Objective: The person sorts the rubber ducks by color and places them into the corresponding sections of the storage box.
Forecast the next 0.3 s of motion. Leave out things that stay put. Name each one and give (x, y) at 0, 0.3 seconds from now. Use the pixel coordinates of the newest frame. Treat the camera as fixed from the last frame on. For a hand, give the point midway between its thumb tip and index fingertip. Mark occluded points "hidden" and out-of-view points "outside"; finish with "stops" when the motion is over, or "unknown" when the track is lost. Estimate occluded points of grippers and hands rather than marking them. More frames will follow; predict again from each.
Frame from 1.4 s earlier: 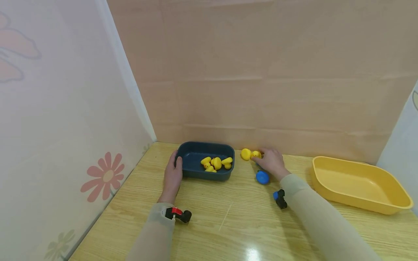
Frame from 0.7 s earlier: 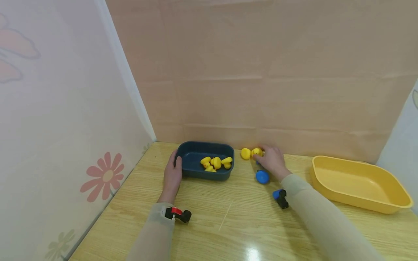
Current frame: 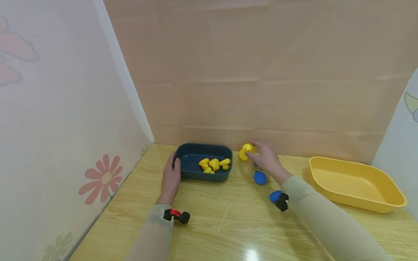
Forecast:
yellow rubber duck: (248, 148) (238, 148)
right hand: (252, 149) (241, 149)

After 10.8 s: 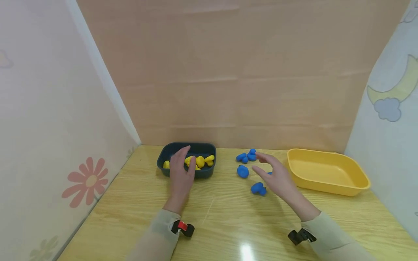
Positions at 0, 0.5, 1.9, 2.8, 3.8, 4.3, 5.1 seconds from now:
yellow plastic tray: (327, 172) (327, 172) (327, 172) (309, 166) stops
blue rubber duck: (259, 188) (259, 188) (260, 189) (260, 191) (278, 167) (288, 161) (316, 172)
left hand: (195, 153) (228, 158) (269, 188) (265, 192) (282, 166) (291, 162) (286, 160)
right hand: (259, 161) (292, 167) (369, 177) (346, 170) (342, 171) stops

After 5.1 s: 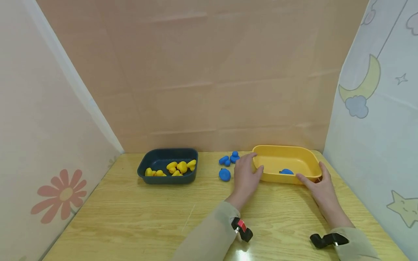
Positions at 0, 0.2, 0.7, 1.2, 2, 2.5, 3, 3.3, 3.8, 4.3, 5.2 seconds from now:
blue rubber duck: (253, 179) (253, 179) (253, 179) (252, 177) (252, 177) (253, 178) (251, 177) (251, 175) (255, 162) (260, 158) (282, 172)
left hand: (265, 161) (260, 162) (258, 171) (259, 176) (260, 180) (260, 180) (259, 179) (259, 176) (262, 163) (268, 160) (267, 160)

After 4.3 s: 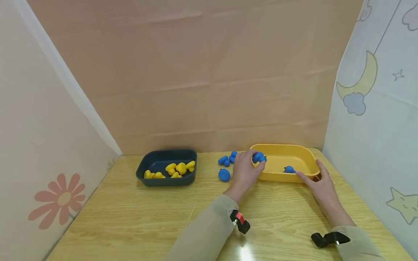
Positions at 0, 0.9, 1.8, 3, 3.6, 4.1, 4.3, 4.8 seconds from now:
blue rubber duck: (259, 157) (281, 171) stops
left hand: (267, 159) (266, 159) (234, 164) (229, 171) (229, 173) (229, 175) (230, 175) (232, 170)

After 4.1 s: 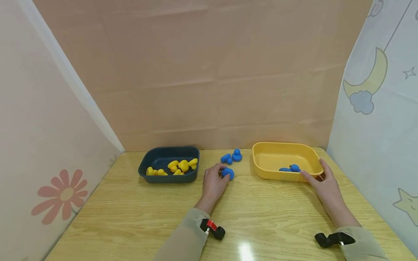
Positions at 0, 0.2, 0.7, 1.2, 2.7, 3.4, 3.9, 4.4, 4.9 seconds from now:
blue rubber duck: (228, 174) (229, 174) (233, 168) (245, 160) (262, 165) stops
left hand: (232, 173) (232, 173) (235, 168) (248, 161) (271, 160) (250, 159) (237, 159) (232, 160) (231, 162)

